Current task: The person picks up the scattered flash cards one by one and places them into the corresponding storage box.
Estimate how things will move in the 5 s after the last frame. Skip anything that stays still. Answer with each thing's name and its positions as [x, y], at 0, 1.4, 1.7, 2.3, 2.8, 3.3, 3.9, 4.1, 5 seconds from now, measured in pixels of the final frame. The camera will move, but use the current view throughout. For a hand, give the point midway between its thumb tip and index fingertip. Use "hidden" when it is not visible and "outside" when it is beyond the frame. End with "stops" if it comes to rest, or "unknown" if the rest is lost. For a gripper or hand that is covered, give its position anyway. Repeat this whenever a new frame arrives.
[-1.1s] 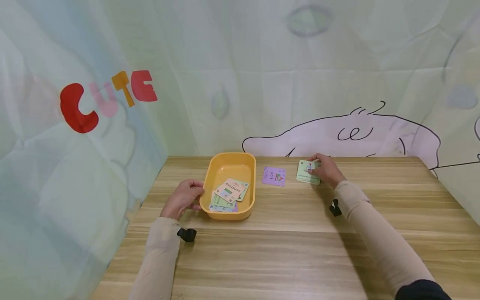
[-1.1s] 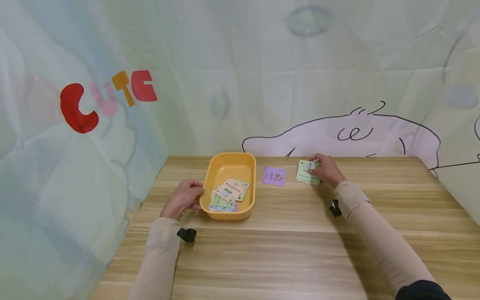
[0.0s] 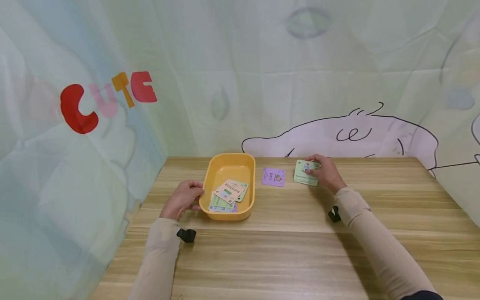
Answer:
green flash card: [306, 172] [304, 174] [302, 175] [295, 177] [287, 175] [278, 175] [265, 178] [262, 179] [252, 179]
right hand: [296, 166] [294, 167] [292, 168] [284, 169] [275, 167] [266, 166] [253, 170] [250, 171] [240, 172]

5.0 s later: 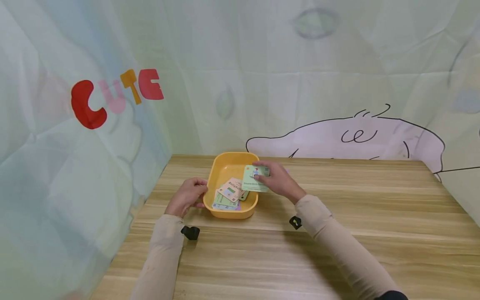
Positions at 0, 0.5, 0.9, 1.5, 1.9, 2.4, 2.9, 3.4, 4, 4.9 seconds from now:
green flash card: [256, 178] [252, 180] [250, 180] [245, 181] [244, 182] [242, 182] [231, 193] stops
right hand: [245, 171] [241, 172] [239, 173] [236, 174] [235, 175] [235, 173] [235, 174] [235, 175] [236, 174] [257, 170]

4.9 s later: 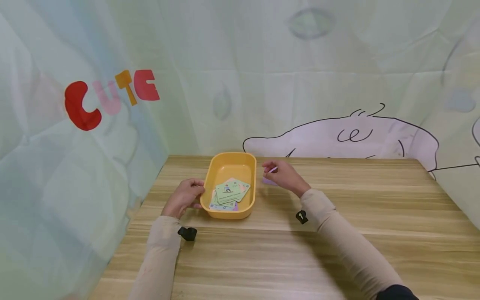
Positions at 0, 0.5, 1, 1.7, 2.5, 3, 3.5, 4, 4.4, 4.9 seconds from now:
right hand: [254, 170] [259, 170] [262, 169] [265, 172] [266, 174] [267, 172] [269, 171] [272, 170] stops

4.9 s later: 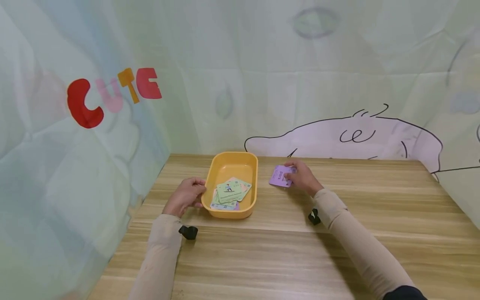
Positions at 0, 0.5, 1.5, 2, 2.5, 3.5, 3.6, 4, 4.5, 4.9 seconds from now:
purple flash card: [282, 176] [281, 177] [279, 178] [279, 179] [280, 178] [269, 178] [267, 178] [260, 180] [256, 181] [253, 181]
right hand: [275, 170] [274, 171] [272, 172] [273, 172] [272, 171] [261, 171] [259, 171] [252, 173] [248, 173] [246, 174]

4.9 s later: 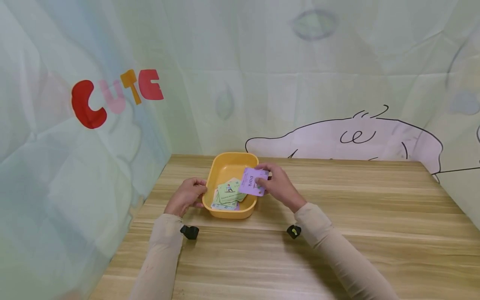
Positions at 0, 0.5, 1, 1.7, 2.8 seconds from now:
right hand: [246, 174] [243, 176] [240, 178] stops

